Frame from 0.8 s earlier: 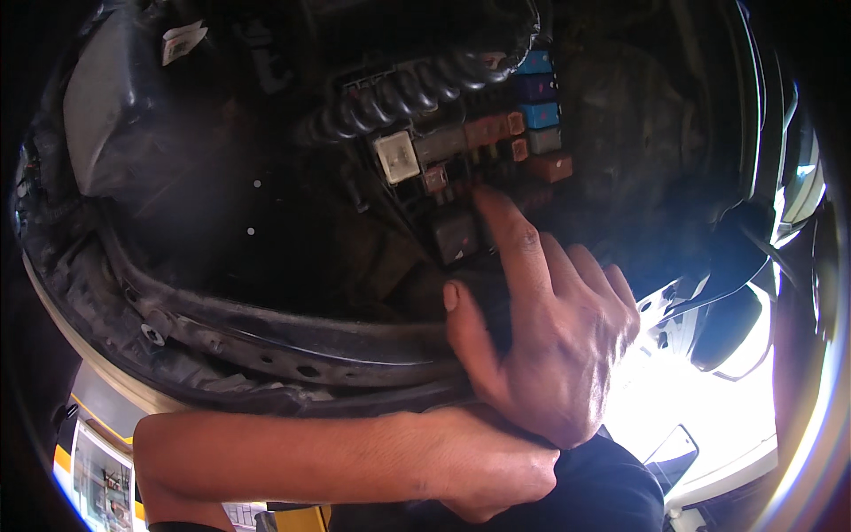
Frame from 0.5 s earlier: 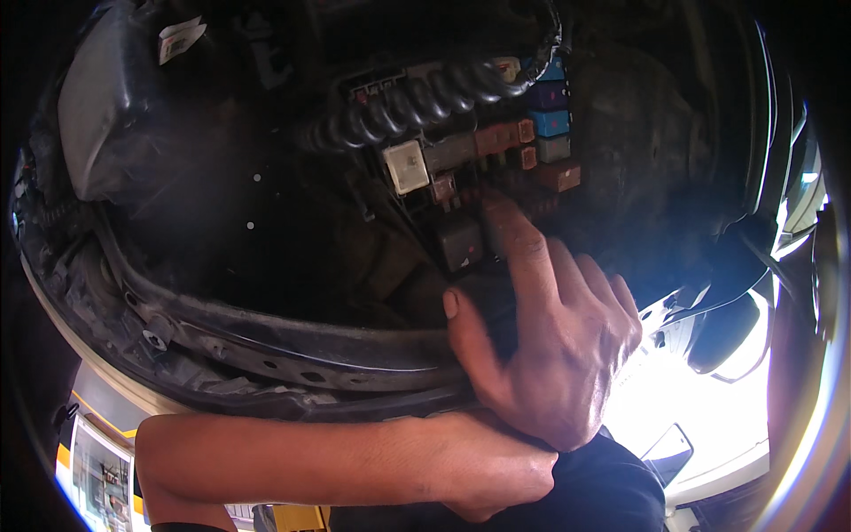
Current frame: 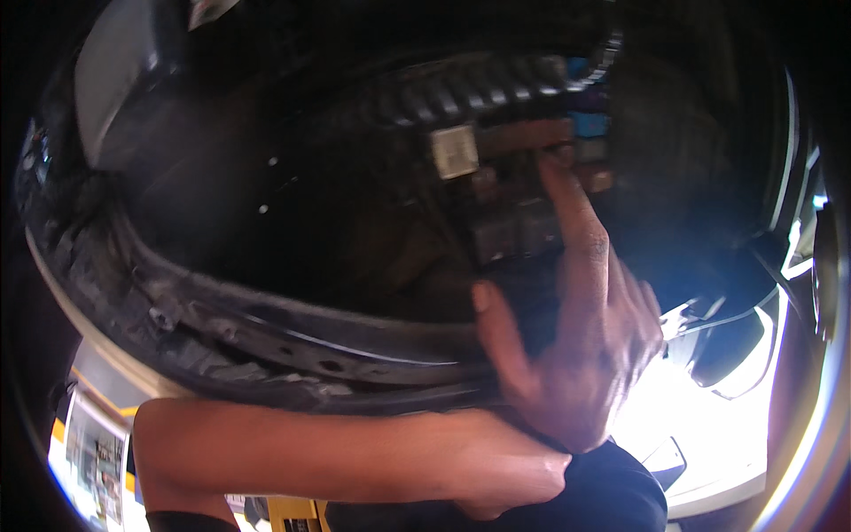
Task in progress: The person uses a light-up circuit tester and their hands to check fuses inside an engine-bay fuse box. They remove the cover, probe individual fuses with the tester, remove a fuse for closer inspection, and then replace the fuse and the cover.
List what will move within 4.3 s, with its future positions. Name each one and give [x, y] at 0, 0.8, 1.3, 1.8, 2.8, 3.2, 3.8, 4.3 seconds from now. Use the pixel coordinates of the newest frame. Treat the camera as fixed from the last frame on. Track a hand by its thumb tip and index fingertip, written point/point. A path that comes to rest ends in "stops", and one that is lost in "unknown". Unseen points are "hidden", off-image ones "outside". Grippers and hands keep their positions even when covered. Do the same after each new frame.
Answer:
left hand: [501, 481]/[514, 477] [478, 471]/[483, 447] [493, 451]/[496, 427] [515, 450]/[524, 430] [525, 442]/[538, 421] [525, 441]/[538, 422] [529, 436]/[537, 418] [533, 436]/[543, 417]
right hand: [506, 293]/[547, 191] [531, 307]/[564, 218] [41, 289]/[44, 218] [52, 114]/[83, 65] unknown

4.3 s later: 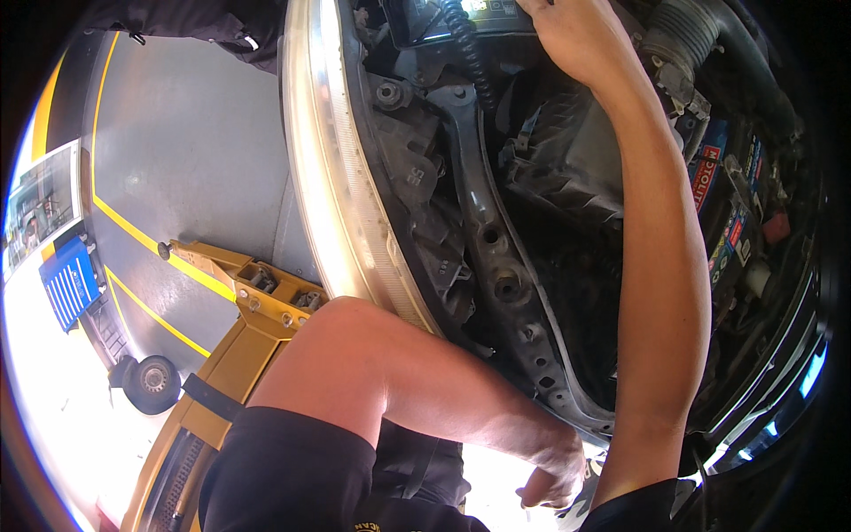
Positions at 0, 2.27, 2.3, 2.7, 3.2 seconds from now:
small white fuse puller: hidden [648, 358] [645, 356] [633, 337] [629, 334]
left hand: [519, 499]/[526, 491] [507, 487]/[509, 483] [505, 486]/[507, 483] [497, 485]/[497, 483] [510, 492]/[511, 491]
right hand: outside/[551, 3] [647, 359]/[656, 349] [640, 359]/[649, 350] [631, 346]/[642, 347] [628, 345]/[639, 343]

